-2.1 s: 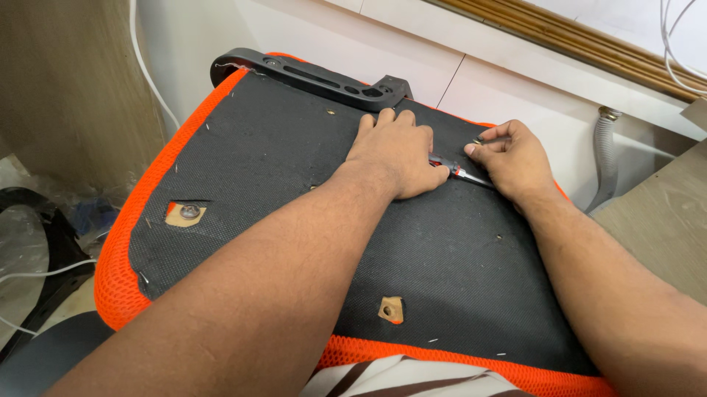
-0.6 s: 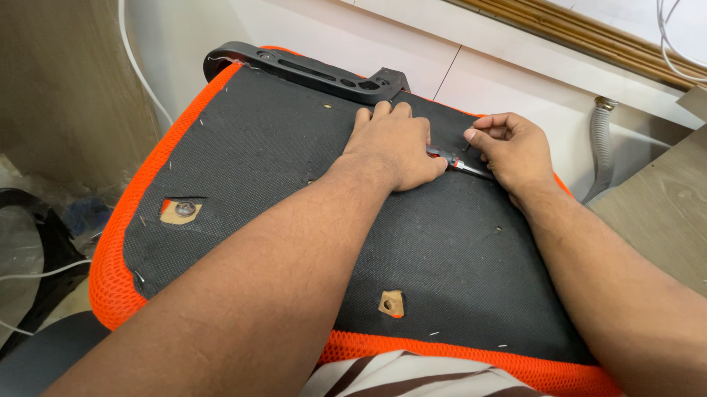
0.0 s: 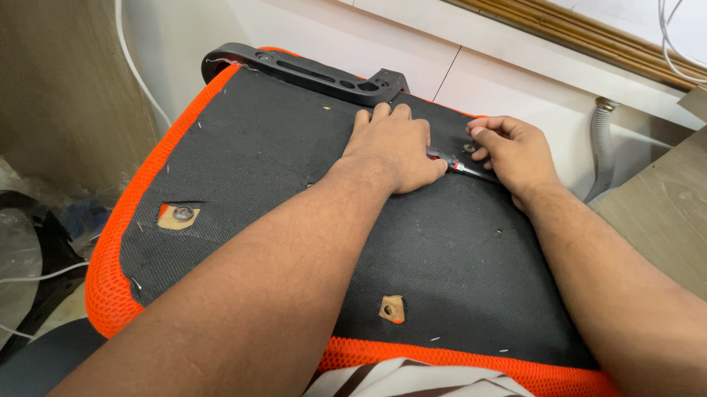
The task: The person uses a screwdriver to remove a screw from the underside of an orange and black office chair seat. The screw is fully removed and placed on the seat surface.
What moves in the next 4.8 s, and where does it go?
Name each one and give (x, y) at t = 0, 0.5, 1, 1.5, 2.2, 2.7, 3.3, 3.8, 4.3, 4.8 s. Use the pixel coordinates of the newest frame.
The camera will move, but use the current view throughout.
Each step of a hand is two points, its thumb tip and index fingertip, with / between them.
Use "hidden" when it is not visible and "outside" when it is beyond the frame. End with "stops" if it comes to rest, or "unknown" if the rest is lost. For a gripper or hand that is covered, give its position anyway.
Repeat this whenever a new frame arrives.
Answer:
right hand: (473, 130)/(471, 129) (473, 130)/(477, 127) (468, 137)/(475, 131) (467, 141)/(471, 134) (467, 145)/(478, 133) (469, 144)/(475, 138) (467, 144)/(469, 128) (470, 145)/(468, 131) (463, 147)/(485, 140) (471, 145)/(479, 132)

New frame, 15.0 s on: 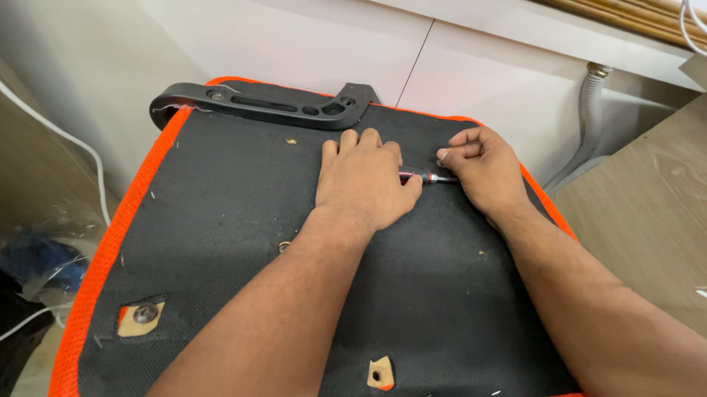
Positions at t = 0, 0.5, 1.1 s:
left hand: (414, 181)/(390, 164) (411, 192)/(392, 169) (398, 197)/(365, 171)

